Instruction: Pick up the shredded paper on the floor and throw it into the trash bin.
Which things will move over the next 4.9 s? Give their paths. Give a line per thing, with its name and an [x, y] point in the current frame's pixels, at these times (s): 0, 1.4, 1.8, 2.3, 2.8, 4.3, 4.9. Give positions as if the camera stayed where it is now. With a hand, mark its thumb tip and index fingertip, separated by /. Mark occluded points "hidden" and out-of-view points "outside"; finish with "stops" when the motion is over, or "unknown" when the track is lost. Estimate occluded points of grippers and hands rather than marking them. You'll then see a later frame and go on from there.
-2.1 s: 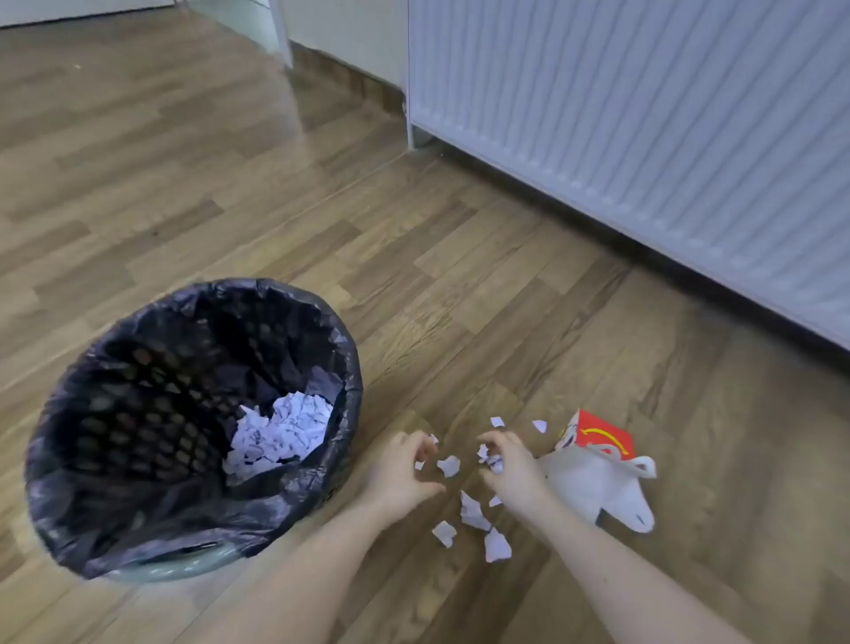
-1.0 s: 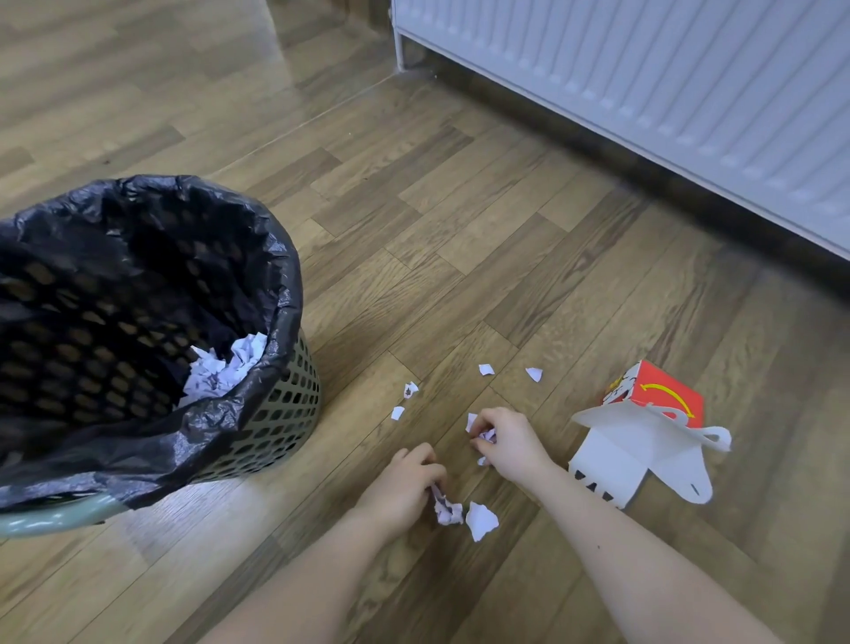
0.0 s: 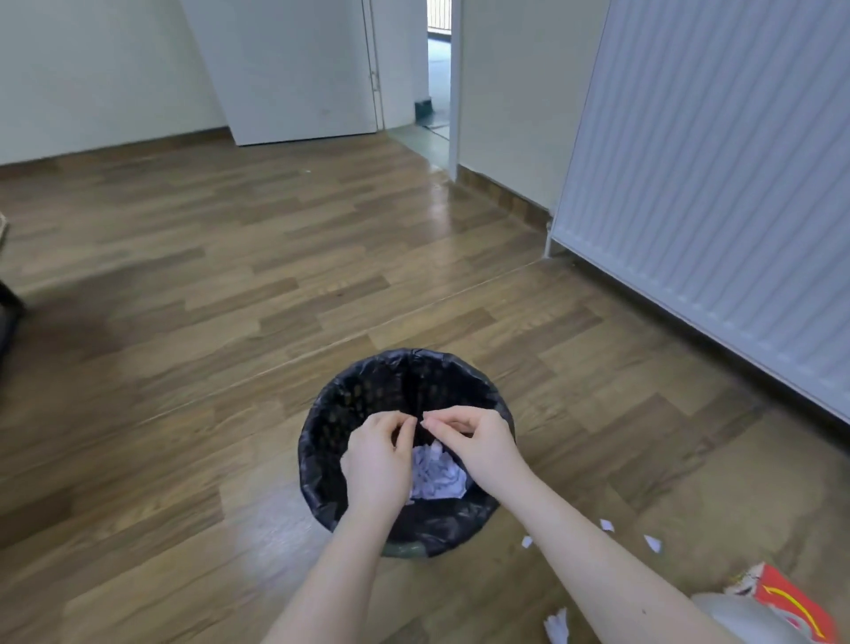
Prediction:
long white paper scrap: [556, 625] [605, 557] [440, 380] hidden hidden hidden hidden
large white paper scrap: hidden [613, 563] [472, 413] hidden hidden hidden hidden
small crumpled paper scrap: [527, 542] [527, 542] [527, 542] [527, 542] [537, 525] hidden hidden
tiny white paper scrap: [530, 542] [530, 542] [530, 542] [530, 542] hidden [544, 564] [543, 560]
left hand: [409, 415]/[418, 418] [599, 543]/[594, 539] [433, 378]/[437, 384] [598, 441]/[588, 438] [543, 552]/[545, 522] [544, 565]/[537, 546] [551, 571]/[541, 561]
right hand: [429, 421]/[422, 416] [594, 555]/[605, 559] [465, 407]/[479, 406] [644, 500]/[640, 493] [641, 543]/[660, 542] [596, 612]/[597, 600] [590, 575]/[594, 561]

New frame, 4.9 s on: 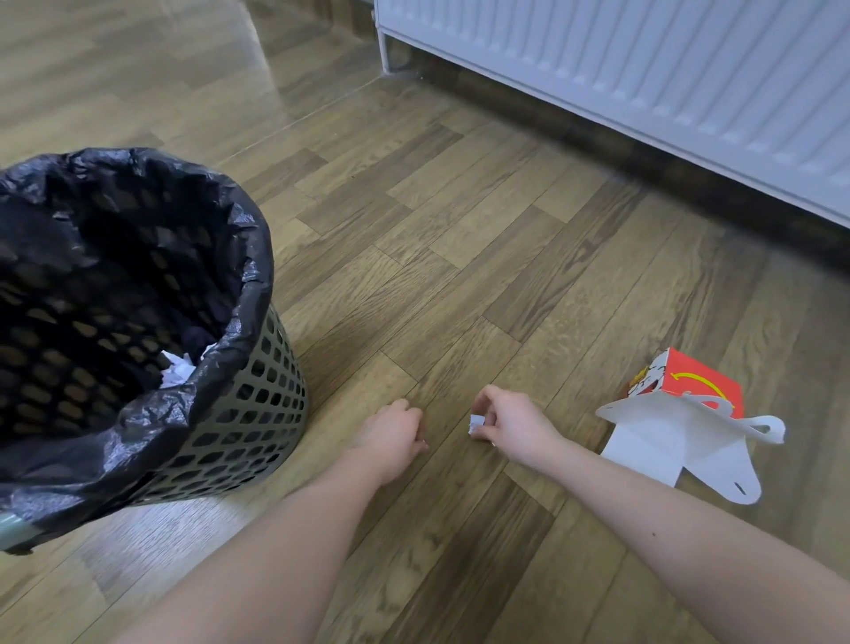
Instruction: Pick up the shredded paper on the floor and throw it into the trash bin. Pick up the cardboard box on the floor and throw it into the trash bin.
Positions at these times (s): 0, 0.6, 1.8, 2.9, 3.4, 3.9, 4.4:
red and white cardboard box: [688, 420] [688, 420] [688, 420] [688, 420] [688, 420] [713, 422] [656, 313]
rectangular white paper scrap: [477, 425] [469, 423] [445, 372] hidden hidden hidden hidden
left hand: [426, 441]/[414, 433] [416, 425]/[402, 410] [412, 388]/[408, 390] [26, 238]/[49, 228] [405, 246]/[369, 270] [720, 416]/[669, 362] [640, 333]/[626, 270]
right hand: [472, 429]/[475, 411] [466, 421]/[473, 421] [440, 371]/[448, 374] [32, 187]/[18, 177] [428, 261]/[432, 274] [775, 376]/[750, 386] [698, 292]/[669, 305]

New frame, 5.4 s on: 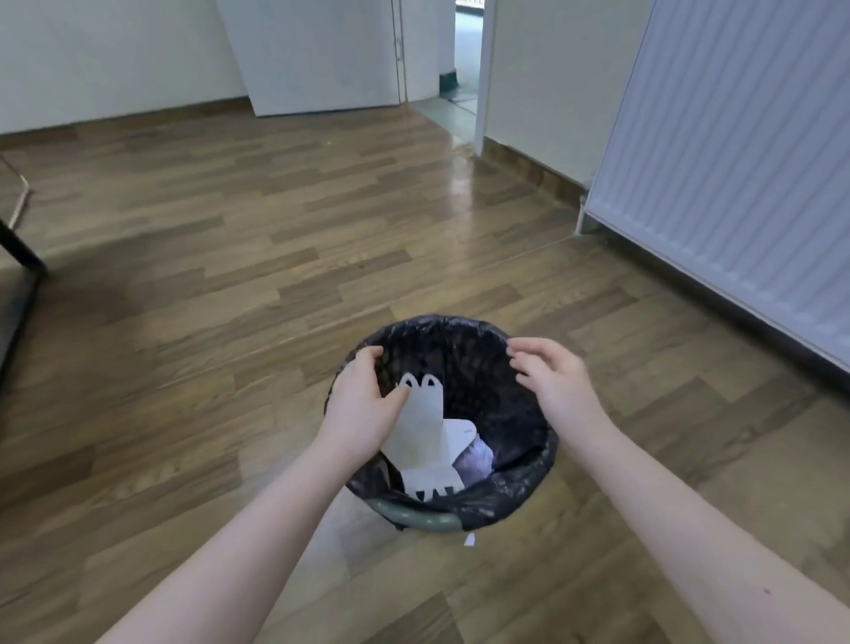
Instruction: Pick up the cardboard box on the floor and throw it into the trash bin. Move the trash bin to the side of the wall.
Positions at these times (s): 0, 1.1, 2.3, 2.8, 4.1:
trash bin with black liner: [442, 422] [442, 422] [665, 153] hidden hidden
left hand: [408, 378]/[381, 342] [424, 415]/[432, 403] [438, 22]/outside unknown
right hand: [518, 355]/[503, 346] [547, 491]/[550, 489] outside unknown

